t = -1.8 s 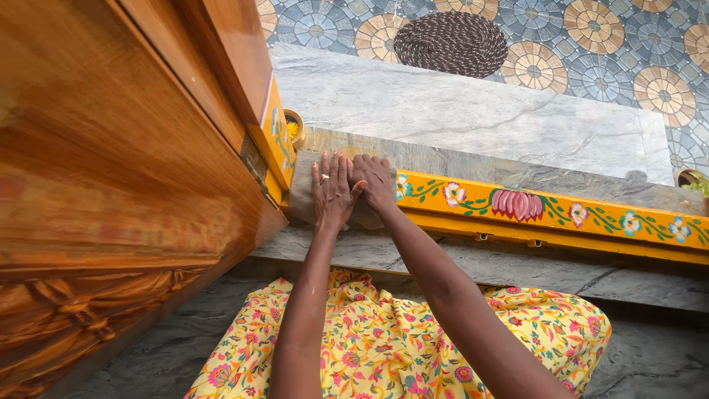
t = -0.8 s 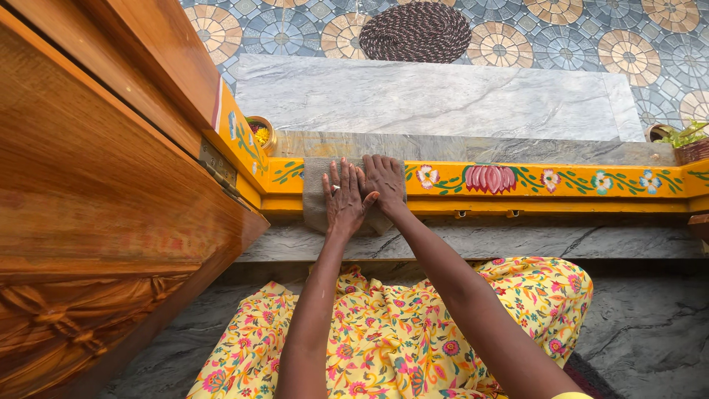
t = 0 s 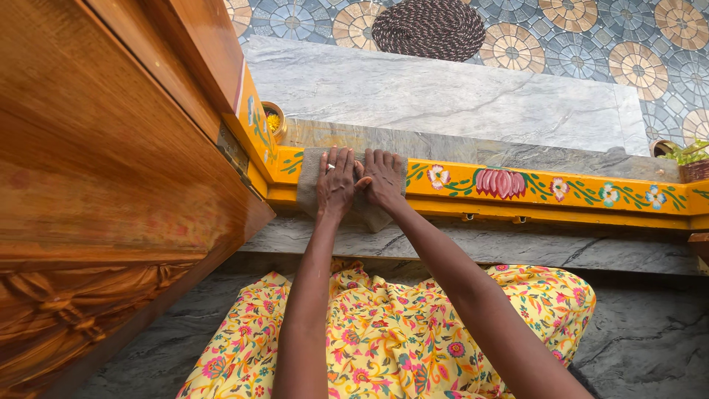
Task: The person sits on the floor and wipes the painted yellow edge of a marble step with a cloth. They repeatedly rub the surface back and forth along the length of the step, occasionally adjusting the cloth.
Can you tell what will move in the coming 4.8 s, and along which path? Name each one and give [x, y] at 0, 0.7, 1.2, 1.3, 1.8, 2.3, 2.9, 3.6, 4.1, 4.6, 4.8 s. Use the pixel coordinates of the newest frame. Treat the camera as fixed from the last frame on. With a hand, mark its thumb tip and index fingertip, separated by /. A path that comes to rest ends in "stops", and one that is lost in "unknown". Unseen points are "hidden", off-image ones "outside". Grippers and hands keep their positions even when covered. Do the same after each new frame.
grey wiping cloth: [351, 187] [327, 184] [360, 187] [375, 189] [405, 191] [380, 190] [329, 179] [333, 181] [383, 187] [393, 189] [395, 189]
left hand: [373, 180]/[348, 149] [335, 168]/[315, 142] [372, 179]/[347, 148] [388, 185]/[363, 153] [416, 193]/[391, 162] [392, 186]/[370, 154] [329, 169]/[309, 142] [339, 176]/[313, 146] [380, 197]/[364, 164] [385, 200]/[373, 166] [393, 193]/[374, 163]
right hand: [357, 168]/[369, 154] [334, 162]/[348, 145] [368, 172]/[381, 151] [383, 173]/[395, 152] [415, 176]/[426, 153] [378, 174]/[386, 151] [325, 161]/[334, 147] [331, 164]/[342, 144] [383, 172]/[393, 151] [397, 172]/[409, 151] [399, 172]/[410, 151]

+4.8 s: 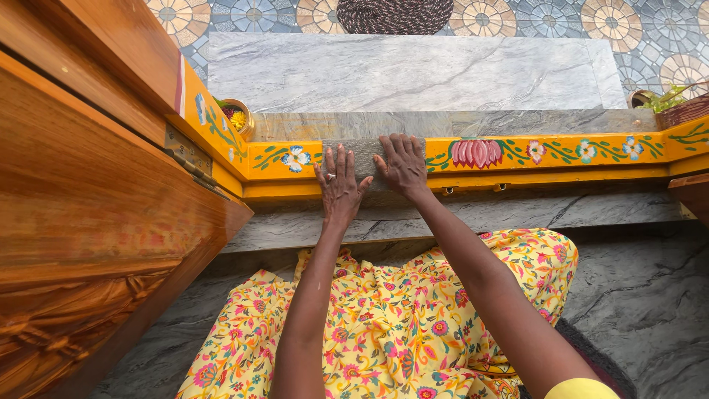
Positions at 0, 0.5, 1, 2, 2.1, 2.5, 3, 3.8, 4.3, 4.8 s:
left hand: [372, 179]/[349, 152] [394, 160]/[376, 138] [385, 167]/[379, 141] [378, 161]/[378, 148] [377, 160]/[378, 149] [378, 158]/[378, 150] [374, 156]/[376, 153] [375, 155]/[375, 153] [372, 153]/[375, 156] [373, 152]/[374, 164]

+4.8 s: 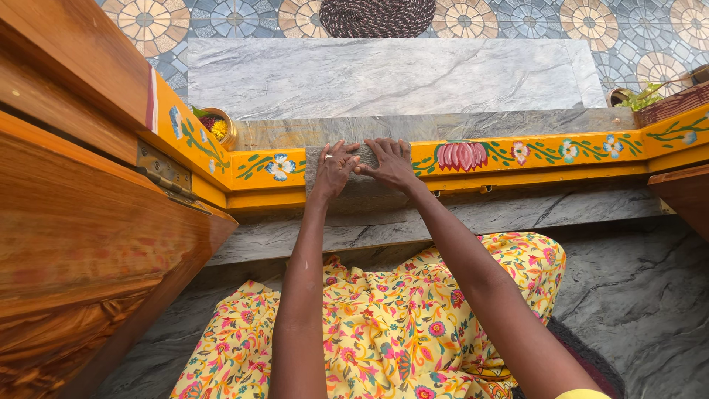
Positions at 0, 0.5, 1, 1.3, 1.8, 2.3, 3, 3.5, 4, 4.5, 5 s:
grey wiping cloth: [358, 178] [359, 178] [359, 180] [357, 179] [322, 179] [287, 182] [282, 182] [283, 184] [284, 183] [289, 184] [291, 179]
left hand: [358, 157]/[360, 169] [351, 147]/[361, 158] [366, 160]/[358, 145] [371, 166]/[353, 142] [336, 165]/[316, 140] [296, 163]/[277, 141] [281, 162]/[264, 143] [283, 162]/[265, 144] [285, 162]/[266, 145] [291, 164]/[270, 146] [292, 160]/[271, 142]
right hand: [356, 172]/[368, 141] [354, 176]/[368, 140] [361, 169]/[368, 139] [366, 168]/[368, 140] [322, 166]/[335, 139] [289, 171]/[300, 142] [280, 172]/[296, 144] [282, 173]/[296, 144] [287, 174]/[297, 145] [293, 175]/[302, 146] [323, 131]/[312, 134]

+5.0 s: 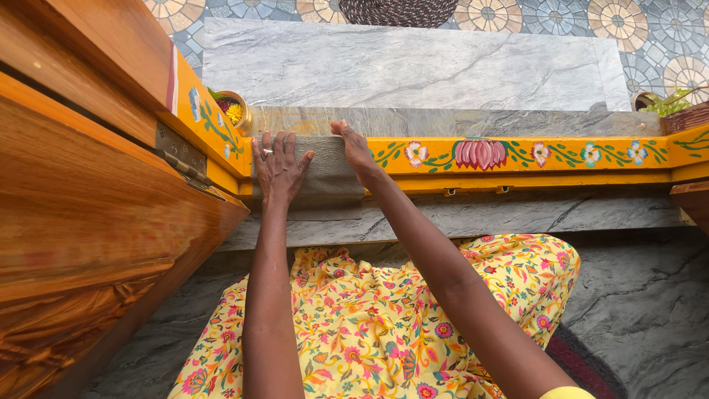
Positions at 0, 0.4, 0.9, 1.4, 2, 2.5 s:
left hand: [312, 152]/[291, 132] [311, 151]/[291, 133] [375, 227]/[394, 201] [339, 161]/[324, 128] [323, 165]/[317, 138] [322, 166]/[317, 139]
right hand: [344, 123]/[332, 125] [345, 120]/[330, 124] [344, 118]/[330, 124] [345, 129]/[335, 134] [324, 147]/[327, 136] [322, 149]/[327, 134]

